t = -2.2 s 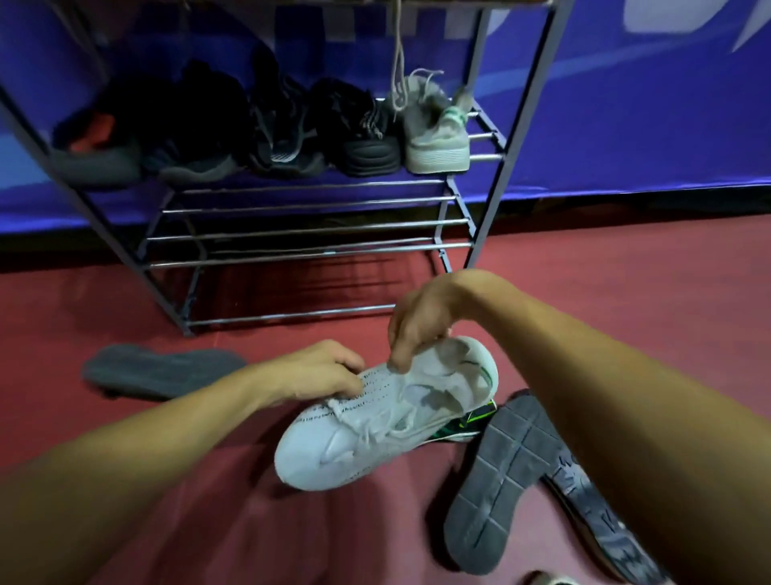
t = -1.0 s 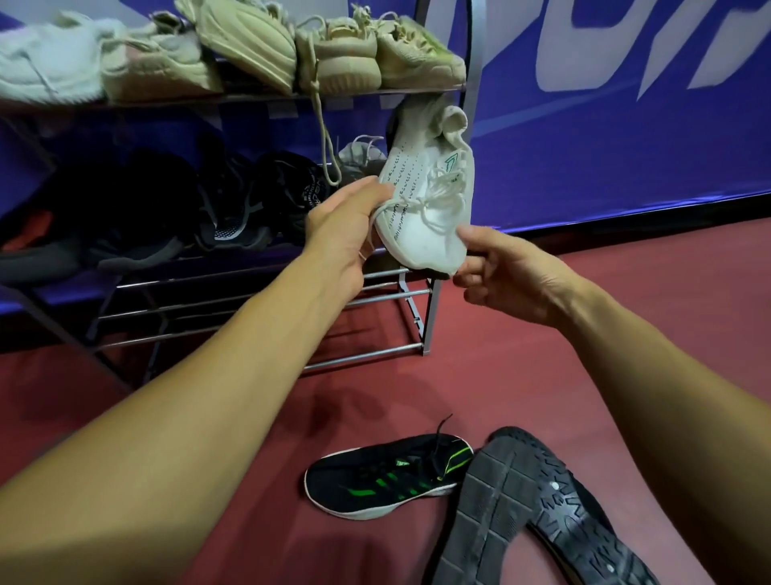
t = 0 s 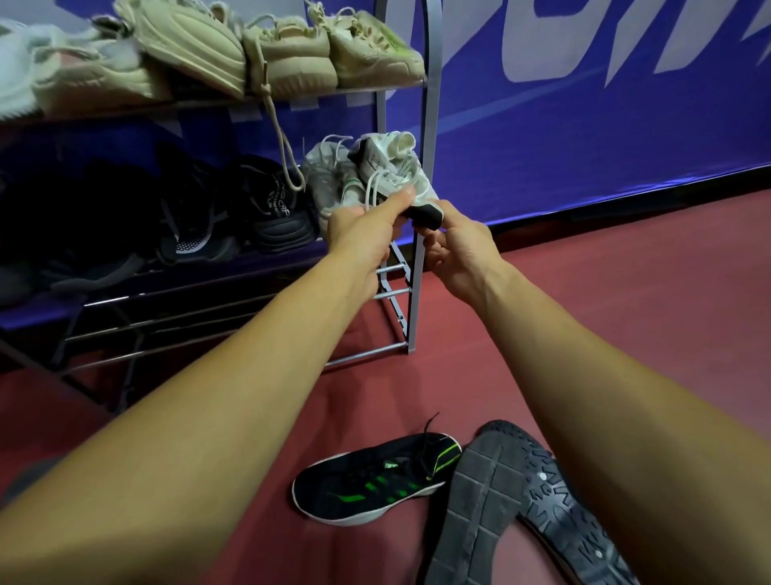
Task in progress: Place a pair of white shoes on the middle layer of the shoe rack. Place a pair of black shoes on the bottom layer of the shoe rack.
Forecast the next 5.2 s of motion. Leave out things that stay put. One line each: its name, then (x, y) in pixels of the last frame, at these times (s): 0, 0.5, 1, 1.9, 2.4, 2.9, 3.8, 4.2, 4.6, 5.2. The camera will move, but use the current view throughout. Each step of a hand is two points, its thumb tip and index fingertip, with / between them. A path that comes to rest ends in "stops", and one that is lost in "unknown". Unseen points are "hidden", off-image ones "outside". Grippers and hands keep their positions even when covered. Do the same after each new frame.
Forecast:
white sneaker with black sole: (398, 175) (390, 173) (416, 210) stops
black sneaker with green stripes: (376, 479) (376, 479) (376, 479) (376, 479) (341, 475) (257, 508) (71, 388) (82, 345) (102, 331) (113, 319)
left hand: (415, 185)/(405, 207) (415, 198)/(402, 211) (361, 270)/(359, 281) (354, 433)/(345, 432) (336, 479)/(335, 456) (259, 500)/(268, 492) (91, 433)/(106, 402) (81, 391)/(75, 390) (87, 380)/(68, 378) (185, 395)/(189, 397)
right hand: (419, 205)/(416, 213) (422, 201)/(411, 215) (416, 270)/(410, 277) (359, 408)/(363, 415) (374, 461)/(366, 449) (298, 448)/(295, 439) (142, 450)/(152, 434) (121, 394)/(138, 374) (111, 370)/(132, 367) (208, 391)/(211, 390)

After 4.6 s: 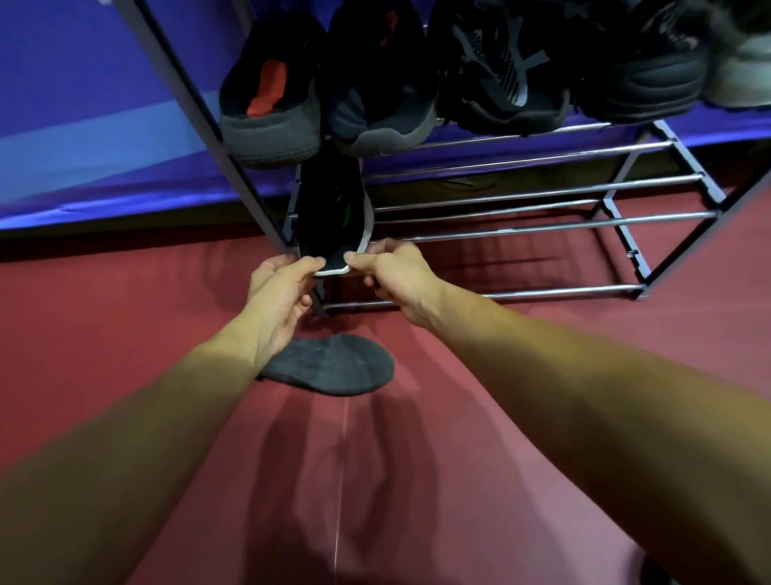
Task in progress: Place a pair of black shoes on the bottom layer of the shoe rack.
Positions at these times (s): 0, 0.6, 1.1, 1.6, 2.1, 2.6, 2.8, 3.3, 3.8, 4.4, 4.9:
black sneaker with green stripes: outside outside outside outside outside outside (682, 385) (468, 317) (488, 332) (457, 277) (430, 238)
left hand: (324, 262)/(306, 256) (431, 300)/(428, 302) (684, 404)/(661, 396) outside outside (662, 316)/(626, 305) (591, 297)/(563, 303) (397, 291)/(413, 311) (440, 344)/(435, 305) (439, 331)/(442, 314) (412, 247)/(424, 254)
right hand: (346, 256)/(365, 256) (455, 300)/(457, 300) outside/(764, 401) outside outside (707, 368)/(721, 361) (627, 351)/(639, 339) (486, 299)/(488, 272) (421, 246)/(465, 246) (441, 209)/(447, 233) (461, 282)/(480, 295)

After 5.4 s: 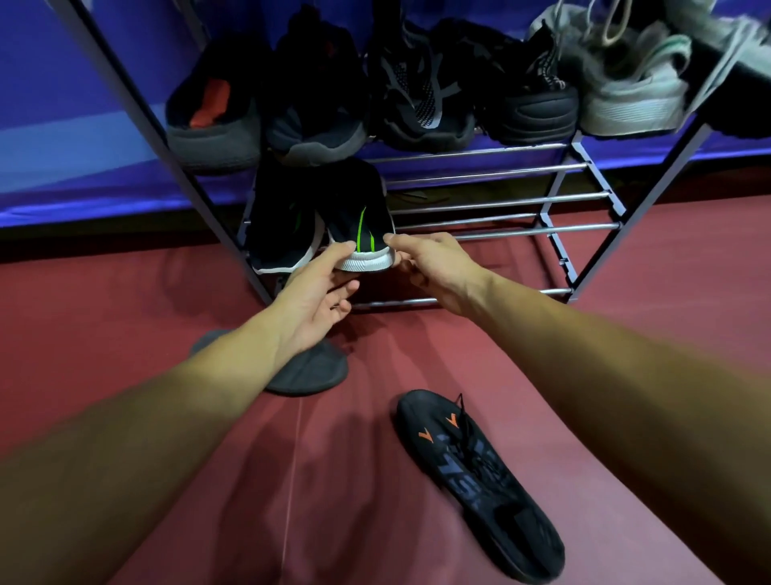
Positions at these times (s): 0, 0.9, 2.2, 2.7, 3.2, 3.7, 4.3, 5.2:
black sneaker with orange marks: (283, 365) (283, 365) (273, 357) (313, 407) (438, 345) (442, 299) (428, 226) (425, 211)
left hand: (356, 246)/(354, 258) (338, 287)/(342, 296) (281, 382)/(287, 347) (329, 378)/(318, 364) (407, 303)/(413, 315) (404, 274)/(415, 284) (421, 264)/(423, 266) (427, 242)/(425, 251)
right hand: (380, 238)/(389, 257) (369, 283)/(380, 293) (335, 366)/(341, 362) (396, 373)/(388, 363) (458, 378)/(459, 376) (461, 323)/(468, 320) (456, 234)/(450, 252) (444, 221)/(452, 245)

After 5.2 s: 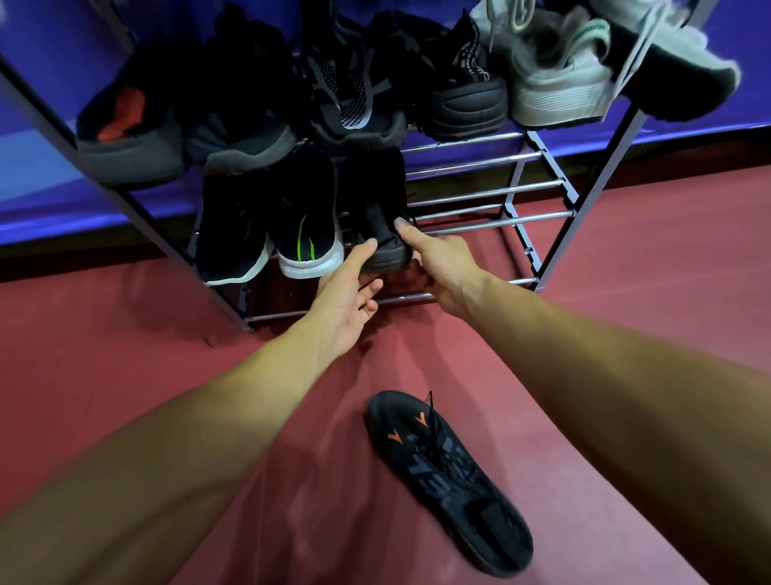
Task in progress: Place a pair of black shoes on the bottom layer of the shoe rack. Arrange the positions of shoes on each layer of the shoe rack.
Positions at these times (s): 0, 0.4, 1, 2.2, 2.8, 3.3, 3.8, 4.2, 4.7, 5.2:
black sneaker with orange marks: (449, 482) (449, 482) (449, 482) (444, 492) (490, 376) (497, 283) (484, 223) (461, 201) (452, 215) (452, 215)
left hand: (378, 243)/(380, 252) (384, 280)/(387, 295) (375, 390)/(376, 406) (400, 439)/(361, 418) (433, 400)/(430, 384) (460, 334)/(463, 317) (475, 267)/(472, 261) (473, 232)/(446, 234) (466, 236)/(465, 251) (403, 147)/(413, 170)
right hand: (395, 221)/(406, 244) (429, 260)/(428, 269) (440, 383)/(446, 387) (439, 449)/(441, 444) (463, 356)/(473, 351) (486, 268)/(504, 282) (516, 256)/(517, 276) (494, 239)/(507, 245) (483, 227)/(499, 248) (465, 159)/(495, 187)

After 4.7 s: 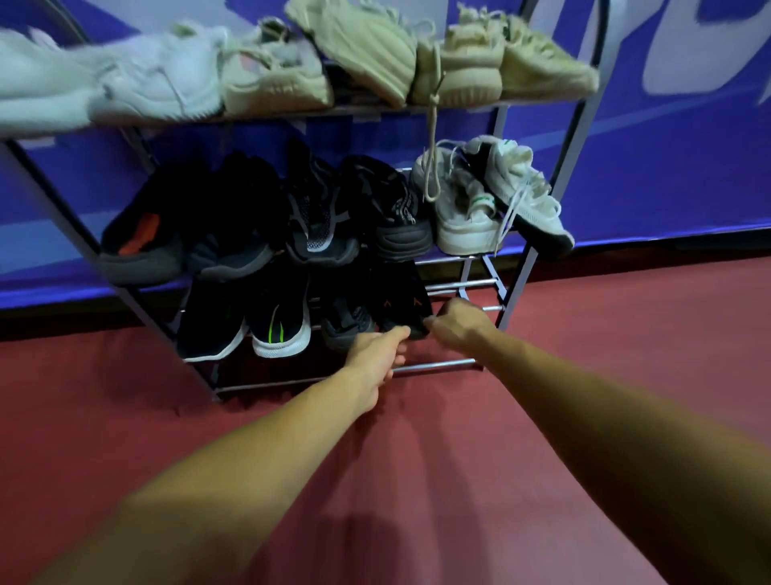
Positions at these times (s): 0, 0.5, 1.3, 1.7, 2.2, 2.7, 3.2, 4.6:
white knit sneaker: (42, 84) (42, 84) (42, 84) (17, 55) (25, 5) (81, 3) outside outside
white chunky sneaker: (159, 75) (159, 75) (159, 75) (159, 75) (159, 75) (159, 75) (159, 75) outside
left hand: (409, 326)/(407, 339) (349, 269)/(356, 285) outside/(43, 115) outside/(14, 76) outside outside (34, 24)/(20, 35) (8, 85)/(2, 105)
right hand: (424, 318)/(438, 335) (397, 277)/(417, 299) (203, 170)/(207, 188) (182, 142)/(183, 160) outside/(173, 56) (265, 43)/(257, 56) outside/(31, 21) (140, 89)/(135, 98)

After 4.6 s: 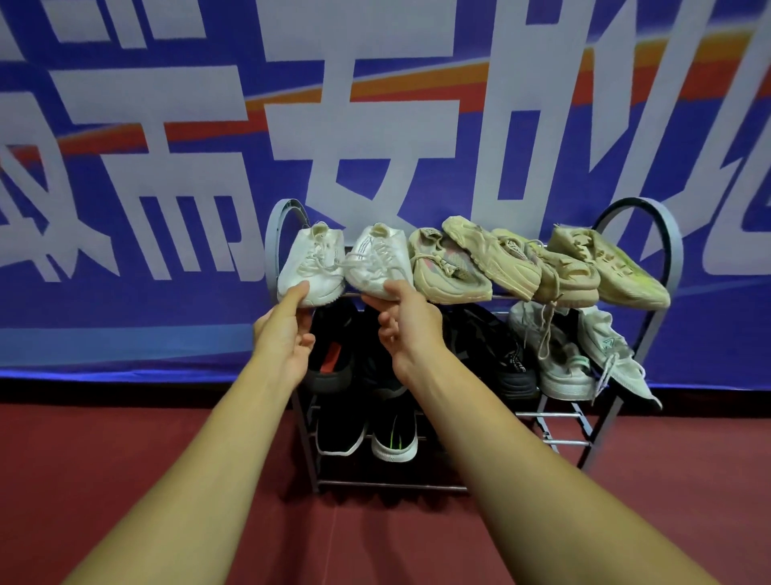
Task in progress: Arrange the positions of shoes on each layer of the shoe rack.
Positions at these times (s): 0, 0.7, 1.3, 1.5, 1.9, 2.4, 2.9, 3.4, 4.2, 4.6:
white chunky sneaker: (378, 262) (391, 264) (401, 271) (406, 269) (427, 274) (435, 286) stops
beige sneaker with pink accents: (447, 268) (447, 268) (450, 269) (448, 264) (457, 271) (469, 290) stops
beige sneaker with pink accents: (492, 257) (492, 257) (492, 257) (492, 257) (492, 257) (492, 257) (471, 253) (454, 270) (483, 257) (506, 256)
left hand: (315, 285)/(307, 293) (321, 290)/(310, 295) (381, 283)/(381, 295) (391, 277)/(384, 284) (399, 286)/(393, 293) (424, 301)/(416, 307) (428, 247)/(433, 268) (363, 250)/(388, 279) (468, 279)/(468, 278) (463, 285)/(462, 296)
right hand: (384, 292)/(378, 295) (375, 296)/(369, 298) (470, 280)/(463, 299) (456, 284)/(455, 287) (464, 279)/(454, 295) (515, 265)/(511, 281) (555, 280)/(555, 303) (577, 254)/(543, 280) (491, 286)/(485, 299) (530, 297)/(527, 291)

